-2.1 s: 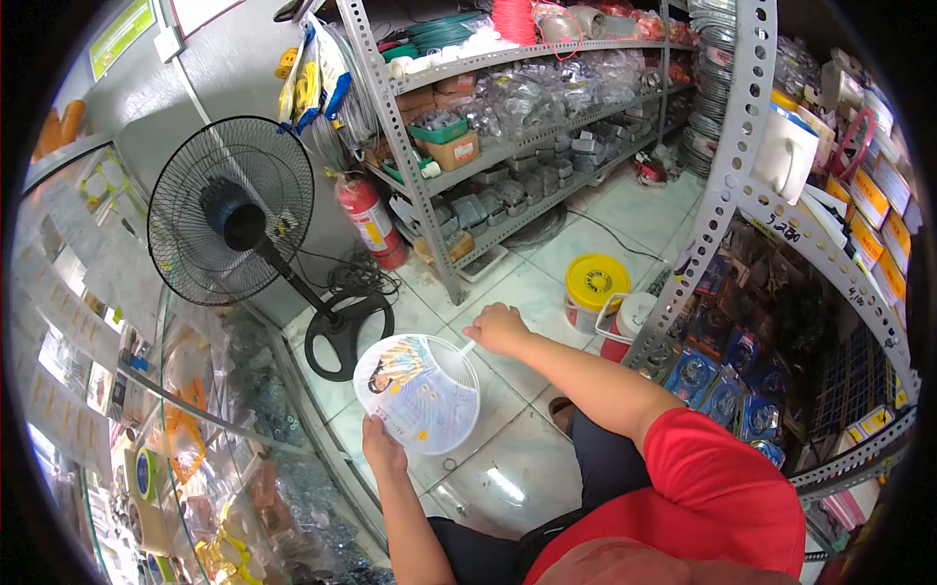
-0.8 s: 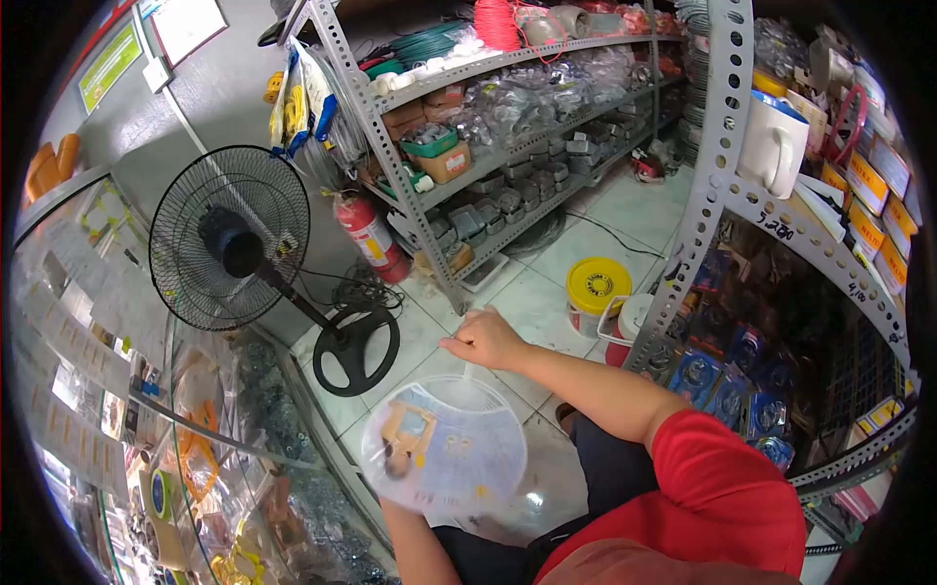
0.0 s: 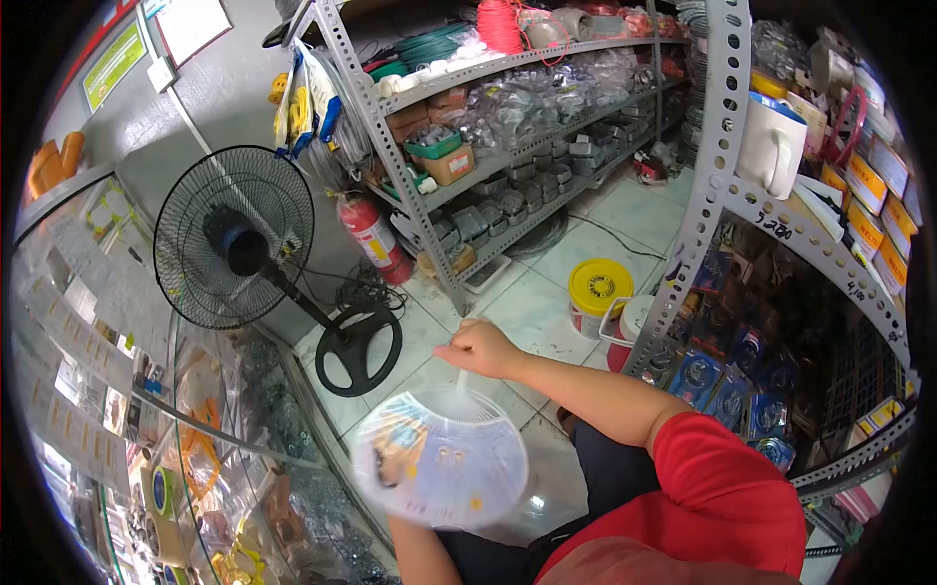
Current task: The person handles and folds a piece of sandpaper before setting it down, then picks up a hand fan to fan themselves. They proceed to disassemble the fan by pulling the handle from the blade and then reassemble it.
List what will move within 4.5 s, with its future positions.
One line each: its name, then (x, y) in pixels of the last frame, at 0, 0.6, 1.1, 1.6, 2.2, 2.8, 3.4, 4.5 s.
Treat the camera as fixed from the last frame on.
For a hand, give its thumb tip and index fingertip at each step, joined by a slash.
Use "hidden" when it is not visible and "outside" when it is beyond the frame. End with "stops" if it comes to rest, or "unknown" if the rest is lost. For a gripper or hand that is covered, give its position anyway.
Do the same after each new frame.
round printed plastic hand fan: (441, 456) (439, 431) (441, 462) (457, 471) (512, 267) (460, 301) (440, 318) (328, 444)
left hand: (411, 440)/(404, 431) (387, 435)/(388, 428) (389, 432)/(389, 425) (391, 429)/(394, 424) (378, 430)/(381, 426) (438, 412)/(448, 404) (453, 413)/(457, 403) (429, 413)/(431, 402)
right hand: (439, 360)/(470, 359) (440, 360)/(467, 380) (442, 363)/(470, 370) (440, 352)/(470, 365) (441, 342)/(467, 364) (437, 375)/(442, 398) (430, 382)/(432, 406) (433, 338)/(433, 318)

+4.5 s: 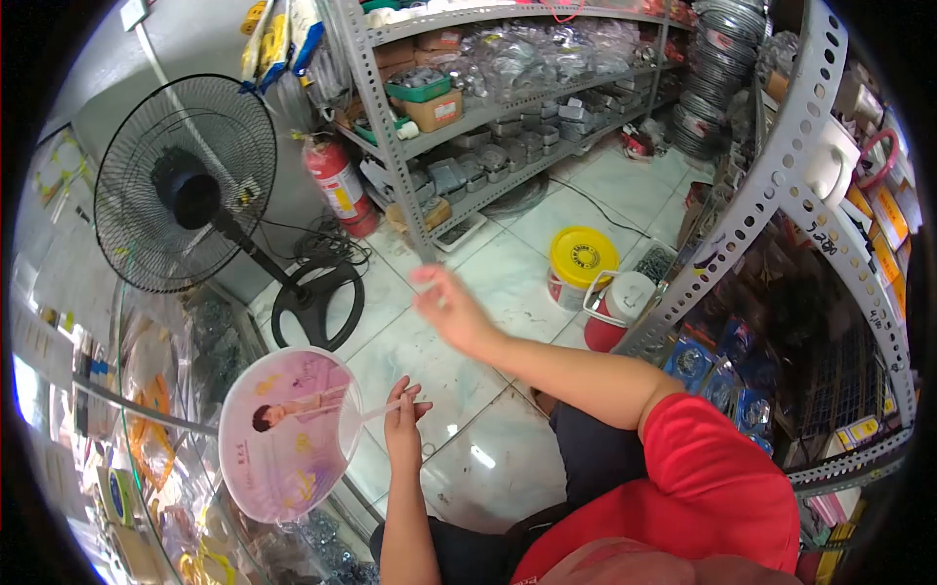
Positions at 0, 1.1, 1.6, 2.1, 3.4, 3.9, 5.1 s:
round printed plastic hand fan: (290, 433) (351, 431) (356, 434) (358, 434) (358, 444) stops
left hand: (405, 395)/(405, 380) (372, 407)/(380, 398) stops
right hand: (416, 309)/(416, 285) (819, 548)/(888, 442) (869, 487)/(897, 417) unknown

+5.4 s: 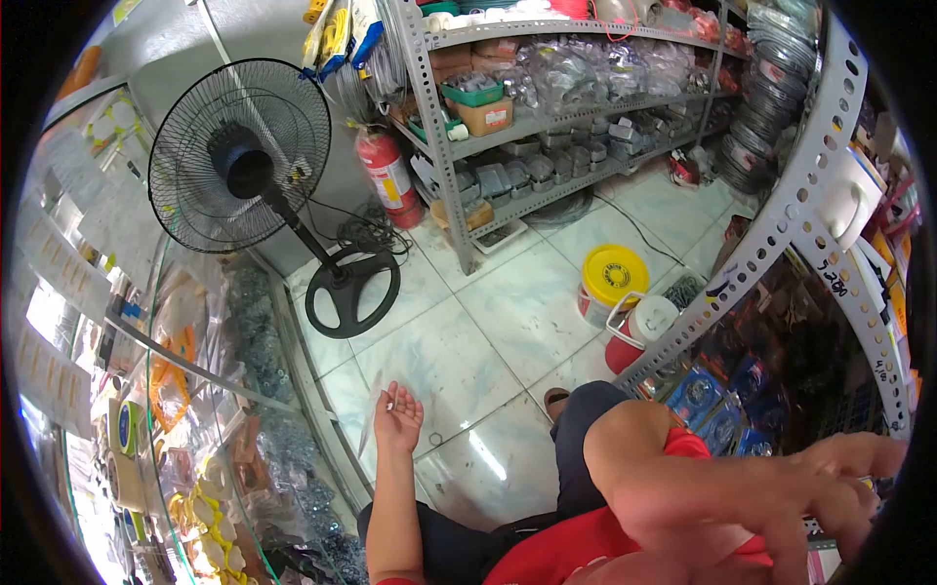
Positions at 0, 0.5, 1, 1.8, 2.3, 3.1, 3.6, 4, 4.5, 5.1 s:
round printed plastic hand fan: (370, 412) (355, 416) (330, 337) (417, 346) (376, 309) (365, 316) (307, 400) (289, 439) (358, 412) (505, 378)
left hand: (384, 392)/(393, 385) (385, 396)/(393, 390) (415, 393)/(417, 387) (415, 385)/(433, 385) (410, 381)/(418, 377) (363, 373)/(380, 383) (327, 383)/(348, 401) (340, 379)/(356, 403) (362, 376)/(376, 400) (444, 416)/(443, 401)

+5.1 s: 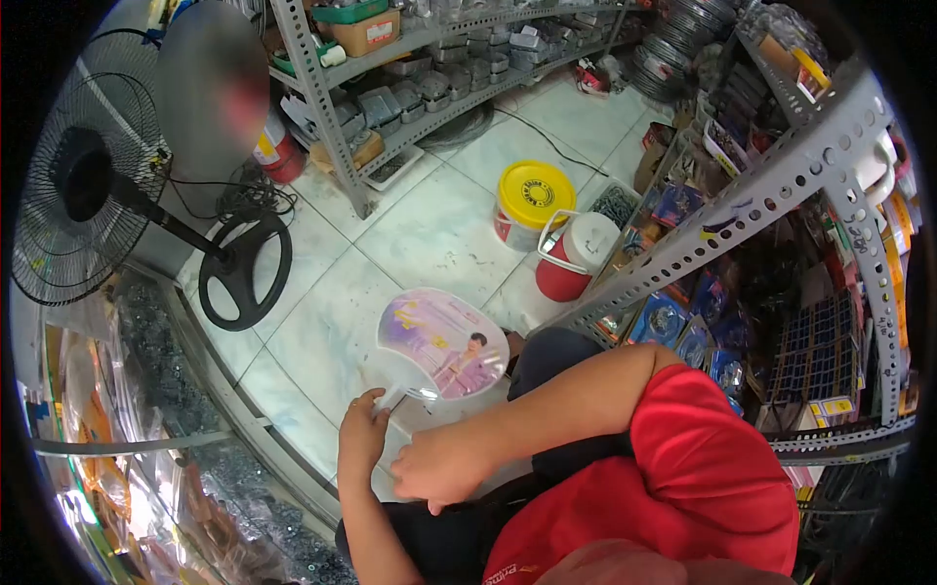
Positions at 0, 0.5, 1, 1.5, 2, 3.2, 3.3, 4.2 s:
round printed plastic hand fan: (441, 345) (448, 369) (420, 355) (425, 361) (363, 306) (247, 373) (227, 390) (257, 409)
left hand: (383, 411)/(376, 392) (400, 422)/(400, 401) (387, 412)/(390, 395) (391, 417)/(390, 397) (353, 388)/(344, 368) (246, 435)/(256, 424) (240, 439)/(254, 428) (215, 438)/(216, 415)
right hand: (440, 509)/(420, 486) (441, 498)/(427, 471) (433, 494)/(416, 471) (430, 487)/(415, 466) (419, 470)/(395, 449) (349, 388)/(350, 391) (352, 390)/(348, 389) (351, 349)/(353, 344)

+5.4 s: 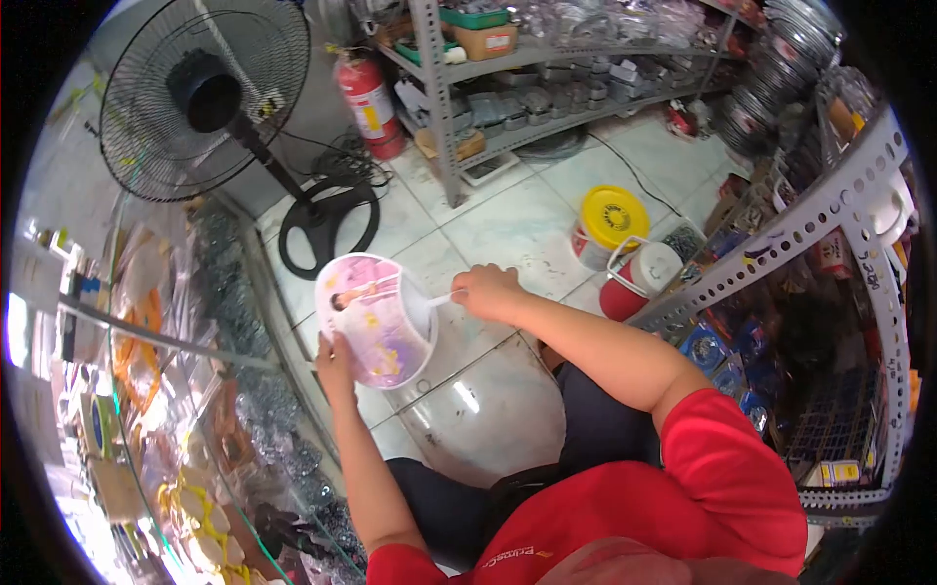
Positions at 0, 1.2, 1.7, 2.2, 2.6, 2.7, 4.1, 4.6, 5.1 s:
round printed plastic hand fan: (376, 320) (417, 372) (437, 385) (450, 395) (444, 401) (441, 397) (392, 324) (389, 325) (387, 310)
left hand: (337, 337)/(327, 332) (368, 353)/(368, 382) (393, 356)/(384, 382) (418, 357)/(399, 370) (416, 357)/(400, 381) (406, 353)/(393, 377) (404, 336)/(418, 330) (390, 334)/(400, 333) (354, 318)/(355, 307)
right hand: (457, 300)/(457, 297) (466, 311)/(486, 305) (472, 333)/(487, 322) (479, 352)/(499, 343) (483, 356)/(502, 348) (483, 349)/(498, 333) (424, 279)/(433, 287) (424, 295)/(432, 287) (454, 297)/(473, 291)

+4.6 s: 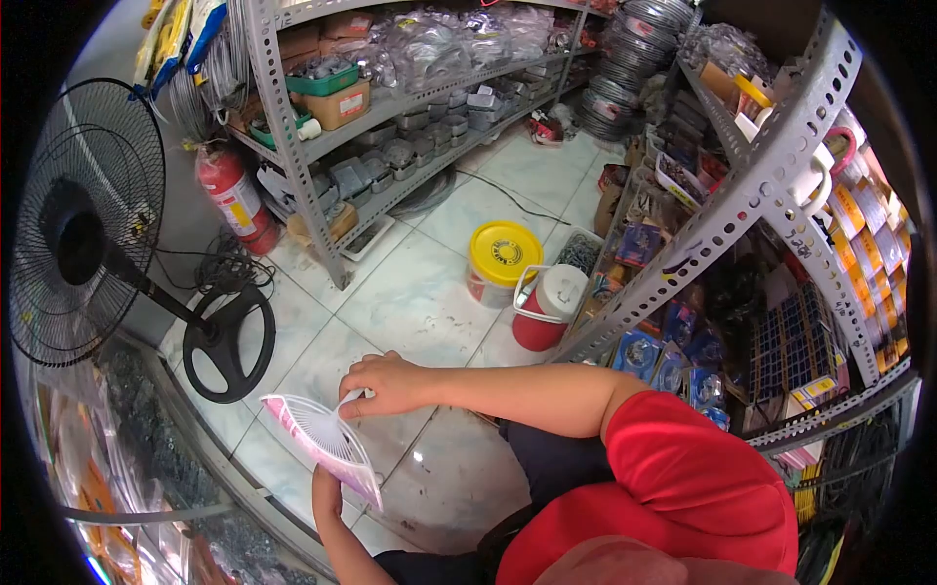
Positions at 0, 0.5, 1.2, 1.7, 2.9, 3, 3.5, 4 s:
round printed plastic hand fan: (324, 448) (316, 436) (305, 438) (295, 442) (290, 436) stops
left hand: (327, 452)/(336, 445) (287, 454)/(283, 438) (262, 478)/(284, 437) (265, 465)/(295, 434) unknown
right hand: (347, 417)/(351, 402) (377, 405)/(393, 389) (356, 408)/(374, 410) (339, 413)/(356, 419) (337, 407)/(359, 413) (338, 408)/(361, 413) (345, 409)/(368, 414) (347, 399)/(371, 405)

